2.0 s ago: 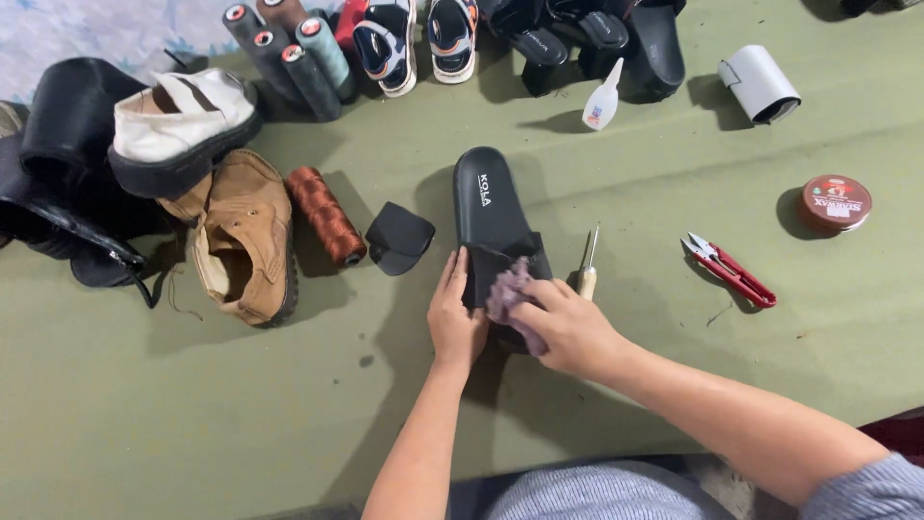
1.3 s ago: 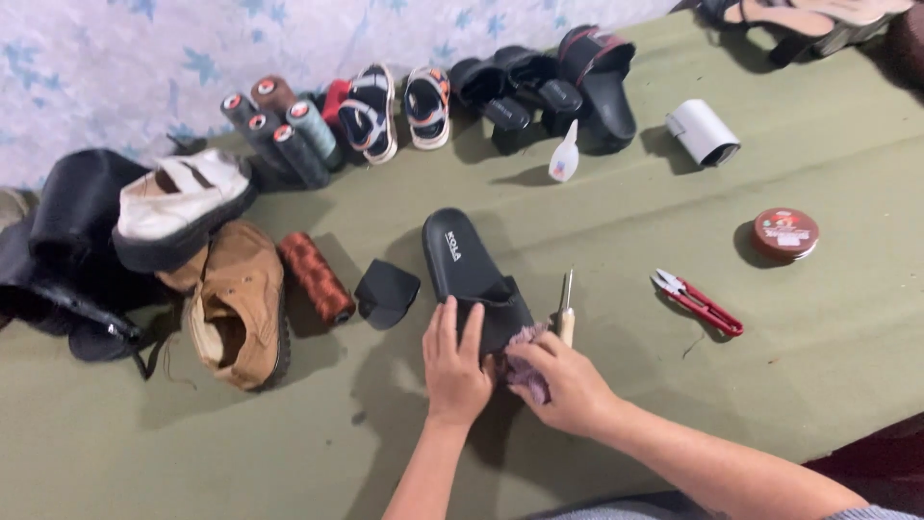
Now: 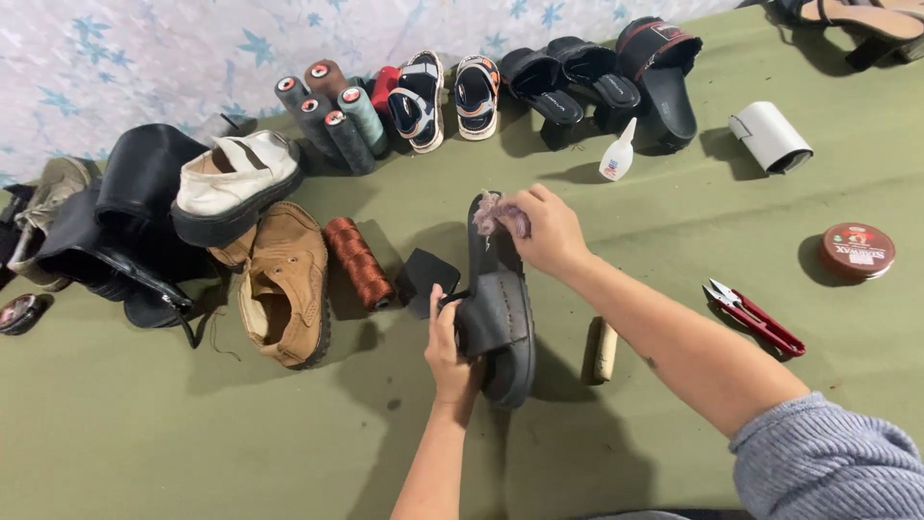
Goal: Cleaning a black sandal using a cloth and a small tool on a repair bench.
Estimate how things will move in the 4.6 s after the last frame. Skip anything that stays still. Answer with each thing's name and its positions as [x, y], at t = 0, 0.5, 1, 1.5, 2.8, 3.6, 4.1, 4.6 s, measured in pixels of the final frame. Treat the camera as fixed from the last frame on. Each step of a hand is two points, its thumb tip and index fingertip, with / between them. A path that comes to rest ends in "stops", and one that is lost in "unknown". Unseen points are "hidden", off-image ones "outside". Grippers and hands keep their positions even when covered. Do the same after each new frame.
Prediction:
black KOLA slide sandal: [500, 300] [489, 289] [507, 308] [482, 307] [508, 316] [515, 321] [558, 344] [527, 343]
purple cleaning cloth: [500, 215] [510, 330] [501, 240] [490, 241] [533, 292] [517, 418] [560, 284] [642, 310]
left hand: [476, 328]/[457, 300] [470, 338]/[443, 305] [483, 336]/[456, 299] [458, 344]/[439, 299] [477, 330]/[460, 303] [472, 354]/[466, 303] [508, 345]/[524, 321] [487, 354]/[460, 320]
right hand: [504, 217]/[507, 209] [508, 349]/[511, 339] [516, 242]/[506, 237] [500, 250]/[485, 233] [527, 306]/[520, 297] [513, 428]/[503, 420] [560, 285]/[561, 276] [664, 287]/[638, 267]

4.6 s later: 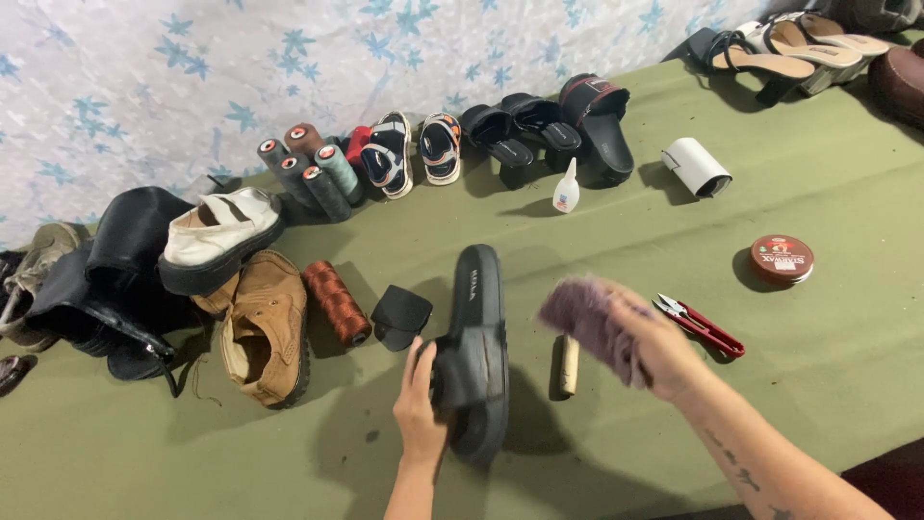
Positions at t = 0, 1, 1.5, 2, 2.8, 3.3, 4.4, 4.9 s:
black KOLA slide sandal: [476, 354] [515, 378] [515, 378] [515, 378] [515, 378] [515, 378] [495, 371] [494, 371]
purple cleaning cloth: [592, 325] [524, 387] [535, 392] [544, 418] [513, 424] [536, 420] [511, 323] [518, 331]
left hand: [458, 380]/[430, 348] [490, 368]/[480, 347] [494, 375]/[493, 358] [509, 386]/[516, 373] [473, 384]/[477, 369] [473, 379]/[465, 352] [501, 436]/[459, 420] [523, 443]/[480, 413]
right hand: [608, 302]/[586, 286] [560, 381]/[505, 343] [568, 342]/[509, 338] [543, 369]/[506, 357] [535, 432]/[549, 435] [569, 408]/[528, 403] [526, 370]/[504, 355] [509, 380]/[491, 363]

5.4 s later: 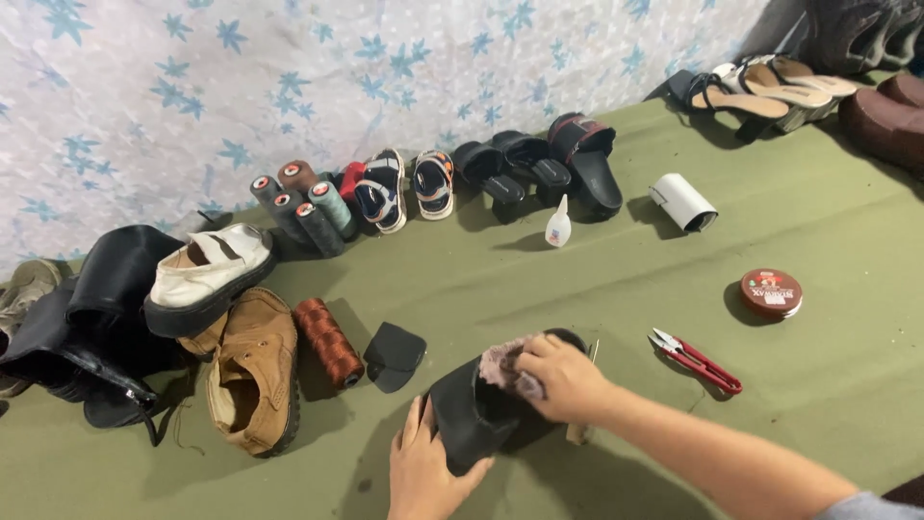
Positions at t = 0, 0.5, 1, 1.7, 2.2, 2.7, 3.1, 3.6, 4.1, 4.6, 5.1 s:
black KOLA slide sandal: [498, 403] [492, 400] [489, 403] [498, 394] [493, 384] [465, 344] [466, 350] [468, 349] [466, 358] [478, 350] [481, 344]
purple cleaning cloth: [507, 367] [505, 368] [496, 372] [521, 384] [500, 382] [465, 371] [520, 294] [520, 300] [507, 319] [469, 377] [468, 368]
left hand: [488, 461]/[452, 411] [499, 457]/[454, 403] [499, 461]/[459, 406] [501, 458]/[460, 408] [490, 451]/[435, 411] [460, 399]/[421, 404] [458, 396]/[417, 400] [466, 399]/[413, 420] [468, 407]/[413, 422] [463, 412]/[440, 426] [468, 412]/[432, 432]
right hand: [524, 389]/[519, 373] [534, 386]/[515, 374] [523, 394]/[516, 390] [543, 406]/[521, 392] [514, 409]/[501, 388] [481, 402]/[464, 387] [533, 322]/[521, 305] [546, 332]/[514, 308] [525, 343]/[499, 333] [489, 406]/[470, 396] [487, 397]/[463, 391]

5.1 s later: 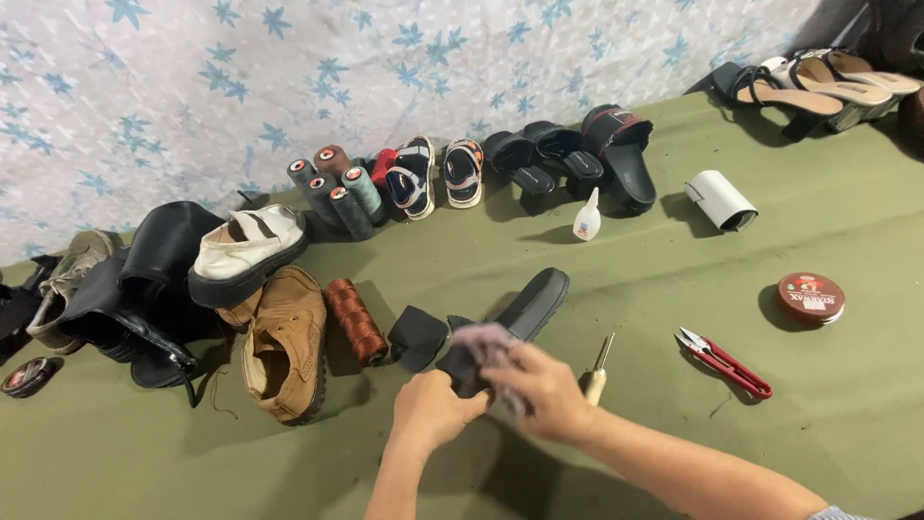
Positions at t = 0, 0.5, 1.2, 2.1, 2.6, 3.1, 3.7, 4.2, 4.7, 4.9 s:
black KOLA slide sandal: [505, 329] [500, 338] [498, 334] [502, 340] [510, 358] [512, 351] [483, 399] [478, 391] [499, 369] [499, 375]
purple cleaning cloth: [491, 354] [547, 283] [528, 293] [555, 251] [571, 262] [477, 429] [500, 395] [538, 317] [597, 303] [540, 279]
left hand: [488, 397]/[452, 414] [494, 391]/[443, 409] [493, 388]/[439, 403] [493, 414]/[444, 428] [490, 425]/[454, 382] [549, 442]/[525, 397] [494, 453]/[474, 423] [472, 455]/[460, 443] [485, 442]/[475, 415] [492, 444]/[478, 412]
right hand: [508, 384]/[484, 376] [561, 323]/[538, 294] [549, 324]/[529, 305] [556, 274]/[548, 253] [602, 281]/[557, 259] [481, 462]/[493, 437] [504, 409]/[490, 394] [545, 331]/[531, 332] [615, 257]/[599, 265] [555, 300]/[554, 287]

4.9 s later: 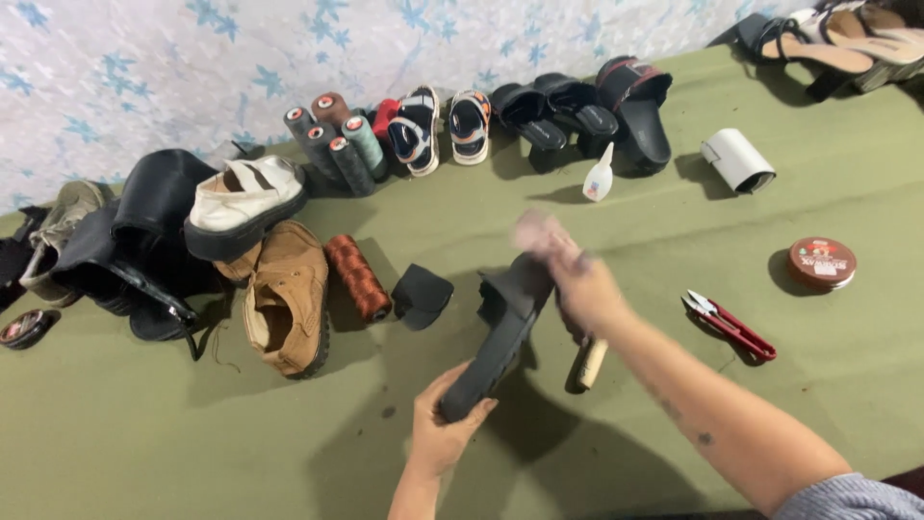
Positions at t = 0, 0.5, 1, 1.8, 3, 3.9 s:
purple cleaning cloth: [544, 238] [508, 308] [510, 294] [597, 260] [581, 262] [517, 340]
left hand: [493, 399]/[479, 369] [501, 398]/[487, 378] [510, 395]/[493, 374] [502, 395]/[486, 383] [501, 410]/[484, 382] [509, 419]/[491, 404]
right hand: [560, 260]/[559, 247] [551, 334]/[522, 311] [525, 312]/[509, 273] [607, 259]/[594, 235] [598, 242]/[583, 235] [518, 336]/[505, 315]

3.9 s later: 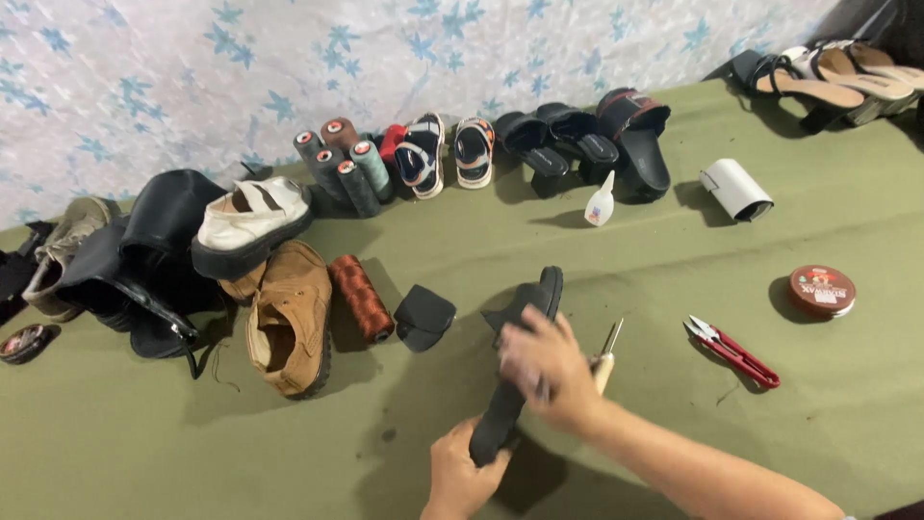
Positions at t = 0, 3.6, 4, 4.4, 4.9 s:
black KOLA slide sandal: [515, 364] [516, 371] [516, 371] [520, 341] [519, 307]
purple cleaning cloth: [521, 365] hidden hidden [567, 298] [506, 350]

